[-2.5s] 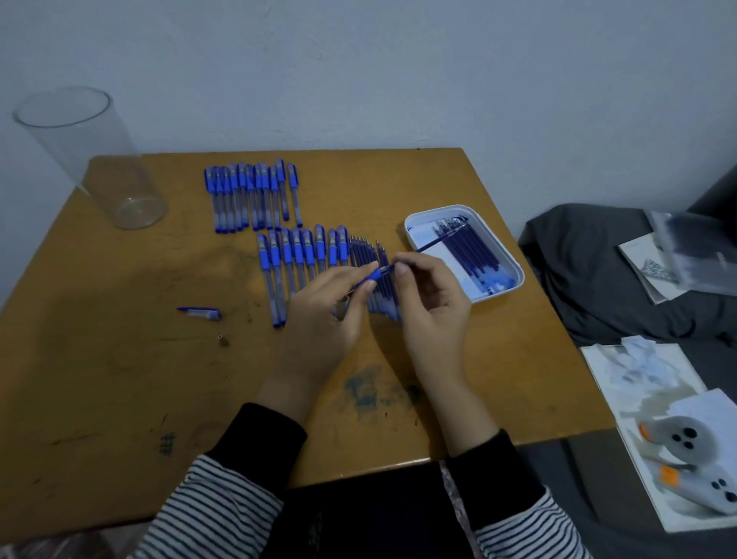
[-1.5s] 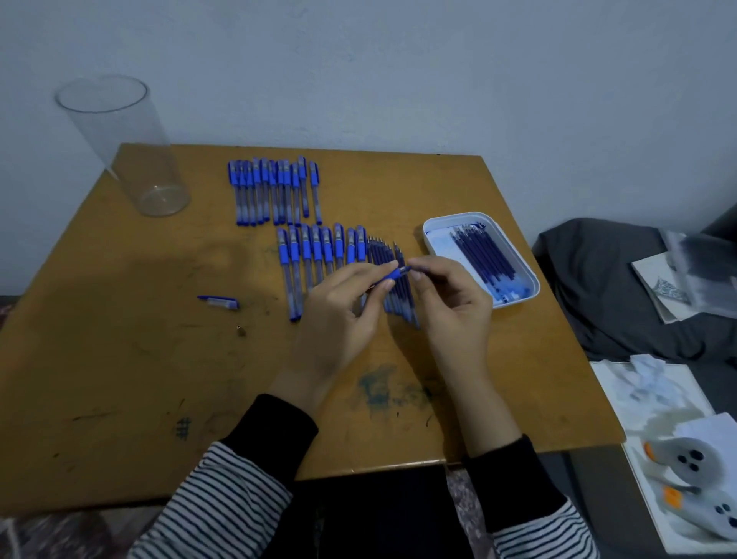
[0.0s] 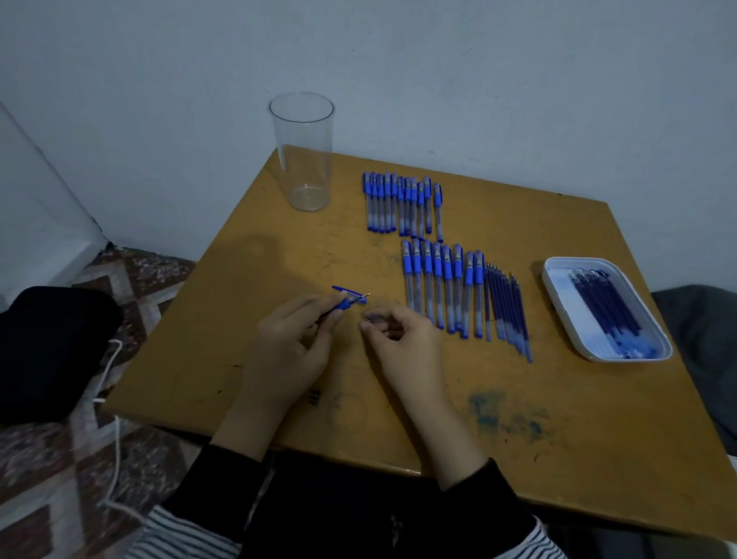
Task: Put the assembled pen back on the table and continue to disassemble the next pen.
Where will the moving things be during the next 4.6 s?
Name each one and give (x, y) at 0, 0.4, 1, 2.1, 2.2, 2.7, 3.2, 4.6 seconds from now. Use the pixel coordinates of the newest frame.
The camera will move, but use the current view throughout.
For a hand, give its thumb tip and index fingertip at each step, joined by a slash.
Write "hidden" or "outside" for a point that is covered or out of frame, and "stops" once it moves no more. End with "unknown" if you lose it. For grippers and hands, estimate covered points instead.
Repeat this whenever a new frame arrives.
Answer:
blue gel pen: (325, 315) (324, 313) (327, 317) (324, 316) (315, 310) (302, 307) (302, 307) (315, 315)
blue pen cap: (352, 294) (352, 294) (352, 294) (352, 294) (352, 294) (353, 295) (357, 278) (350, 290)
metal pen tip cone: (365, 319) (380, 294) (364, 301) (355, 301) (349, 291) (332, 285) (334, 287) (344, 295)
left hand: (335, 311)/(341, 293) (335, 311)/(340, 292) (335, 314)/(342, 294) (332, 312)/(338, 295) (323, 305)/(326, 289) (312, 303)/(314, 285) (312, 304)/(315, 287) (314, 313)/(323, 289)
right hand: (365, 324)/(364, 315) (382, 301)/(382, 288) (361, 307)/(358, 292) (361, 301)/(359, 293) (365, 293)/(366, 280) (359, 298)/(361, 283) (370, 283)/(362, 273) (356, 290)/(361, 283)

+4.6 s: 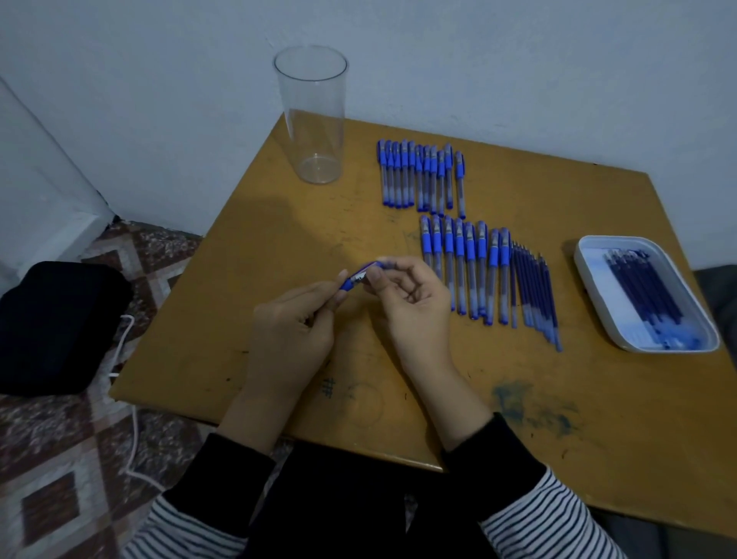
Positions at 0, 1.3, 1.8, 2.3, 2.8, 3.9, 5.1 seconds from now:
blue gel pen: (328, 300) (349, 275) (427, 254) (427, 252) (424, 246) stops
blue pen cap: (365, 272) (386, 244) (421, 223) (419, 230) (415, 222) stops
blue gel pen: (461, 186) (461, 186) (461, 186) (461, 186) (461, 186) (465, 194) (388, 257)
blue pen cap: (459, 163) (459, 163) (459, 163) (459, 163) (459, 163) (465, 160) (422, 227)
left hand: (327, 296)/(336, 271) (340, 280)/(342, 255) (377, 234)/(377, 204) (384, 228)/(374, 201) (383, 221)/(372, 187) (411, 191)/(410, 164) (392, 259)/(399, 229)
right hand: (372, 272)/(377, 265) (389, 251)/(396, 244) (416, 199)/(420, 196) (409, 208)/(416, 205) (427, 189)/(427, 193) (466, 185)/(470, 175) (438, 240)/(450, 208)

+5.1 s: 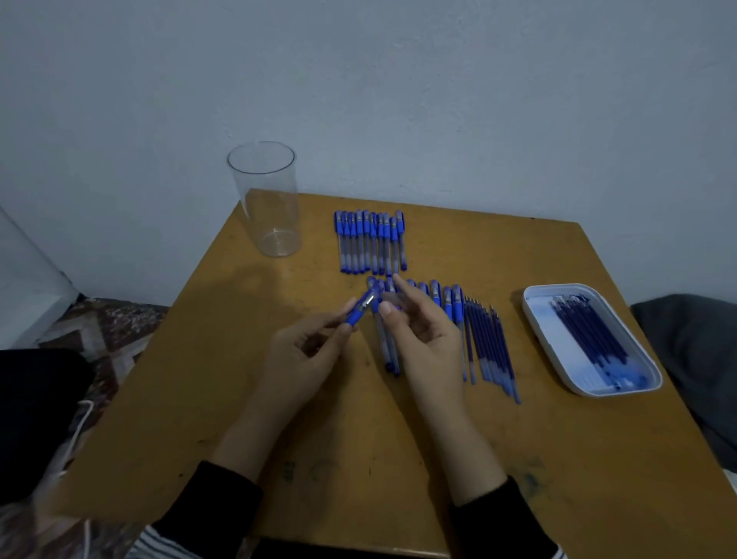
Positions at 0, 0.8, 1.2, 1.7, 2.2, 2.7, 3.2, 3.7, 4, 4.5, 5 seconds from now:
blue gel pen: (348, 323) (346, 358) (344, 360) (287, 334) (273, 330) (281, 335) (293, 349) (297, 350) (296, 350) (296, 351) (282, 339)
blue pen cap: (370, 297) (370, 336) (379, 327) (354, 317) (327, 339) stops
metal pen tip cone: hidden hidden hidden (323, 309) (308, 312) (315, 321) (326, 338) (331, 339) (331, 339) (340, 336) (328, 356)
left hand: (347, 329)/(351, 300) (358, 357)/(362, 335) (359, 357)/(362, 322) (306, 329)/(305, 307) (288, 326)/(290, 308) (293, 333)/(299, 317) (305, 344)/(312, 330) (308, 346)/(313, 331) (308, 348)/(314, 331) (308, 347)/(314, 332) (289, 336)/(293, 321)
right hand: (386, 308)/(395, 278) (379, 329)/(378, 319) (389, 316)/(388, 308) (362, 324)/(360, 310) (332, 344)/(331, 333) (331, 338)/(335, 318) (329, 343)/(324, 330) (332, 341)/(331, 334) (328, 346)/(327, 333) (341, 344)/(333, 330) (331, 355)/(328, 350)

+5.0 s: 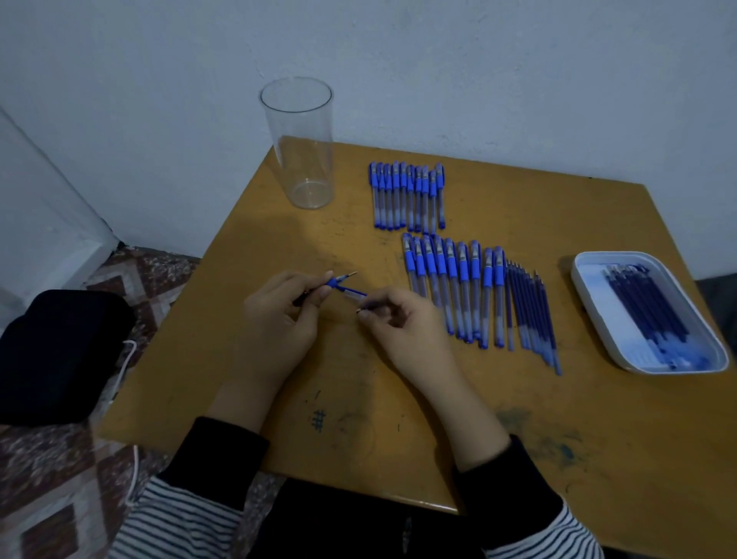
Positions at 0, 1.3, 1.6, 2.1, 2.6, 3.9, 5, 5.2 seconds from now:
blue gel pen: (313, 292) (327, 301) (321, 295) (325, 291) (407, 292) (482, 297) (523, 315) (524, 315)
blue ink refill: (347, 275) (366, 291) (374, 275) (406, 263) (553, 270) (551, 329) (561, 333) (561, 333)
left hand: (321, 288)/(325, 274) (336, 296)/(342, 282) (332, 292)/(336, 276) (336, 288)/(340, 273) (414, 288)/(419, 275) (493, 296)/(502, 280) (536, 315)/(540, 297) (537, 316)/(541, 298)
right hand: (363, 311)/(360, 305) (381, 291)/(375, 287) (408, 272)/(405, 252) (447, 255)/(450, 234) (552, 267)/(552, 244) (556, 305)/(551, 293) (646, 329)/(637, 315) (626, 330)/(629, 319)

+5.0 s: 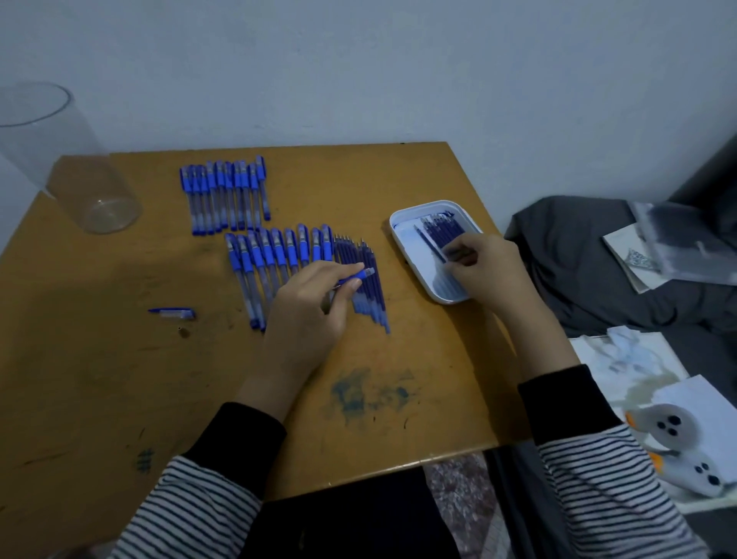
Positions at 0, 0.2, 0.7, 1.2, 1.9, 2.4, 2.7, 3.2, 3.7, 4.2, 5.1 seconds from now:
blue gel pen: (343, 282) (344, 283) (343, 283) (341, 280) (337, 282) (331, 277) (327, 275) (284, 295) (181, 326) (106, 351) (101, 358)
metal pen tip cone: (184, 332) (184, 332) (184, 332) (184, 332) (184, 332) (184, 332) (184, 332) (184, 332) (184, 331) (184, 331) (174, 313)
blue ink refill: hidden (443, 252) (432, 248) (406, 241) (402, 237) (375, 247) (366, 250) (319, 270) (219, 298) (144, 320) (142, 326)
left hand: (353, 280)/(354, 262) (353, 281)/(355, 263) (352, 282)/(355, 263) (350, 278)/(351, 260) (347, 277)/(348, 259) (337, 274)/(335, 252) (337, 272)/(335, 251) (295, 289)/(292, 265) (191, 320)/(189, 300) (116, 343)/(112, 323) (115, 348)/(112, 326)
right hand: (454, 264)/(446, 254) (440, 270)/(440, 260) (446, 260)/(428, 252) (404, 255)/(402, 233) (399, 243)/(405, 230) (371, 252)/(383, 233) (372, 255)/(374, 238) (325, 276)/(318, 261) (252, 305)/(247, 279) (180, 340)/(180, 323) (171, 318)/(168, 306)

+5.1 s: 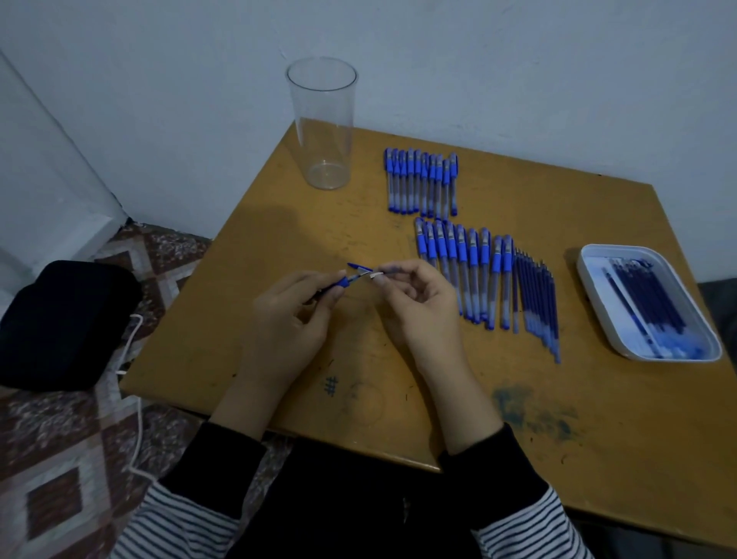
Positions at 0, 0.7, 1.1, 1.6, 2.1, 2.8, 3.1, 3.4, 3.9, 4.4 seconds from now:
metal pen tip cone: (377, 274) (362, 287) (362, 287) (364, 292) (365, 289) (352, 278) stops
left hand: (335, 287)/(339, 268) (340, 296)/(343, 278) (341, 295)/(342, 282) (345, 299)/(345, 284) (343, 299)/(345, 282) (329, 290)/(332, 279) (329, 292)/(332, 279) (326, 289)/(328, 278) (329, 290)/(333, 278) (322, 288)/(325, 275)
right hand: (378, 277)/(380, 267) (366, 280)/(362, 278) (365, 284)/(364, 262) (368, 286)/(364, 285) (368, 289)/(369, 271) (382, 280)/(390, 259) (374, 278)/(379, 261) (376, 272)/(374, 264) (381, 274)/(371, 260) (363, 276)/(367, 266)

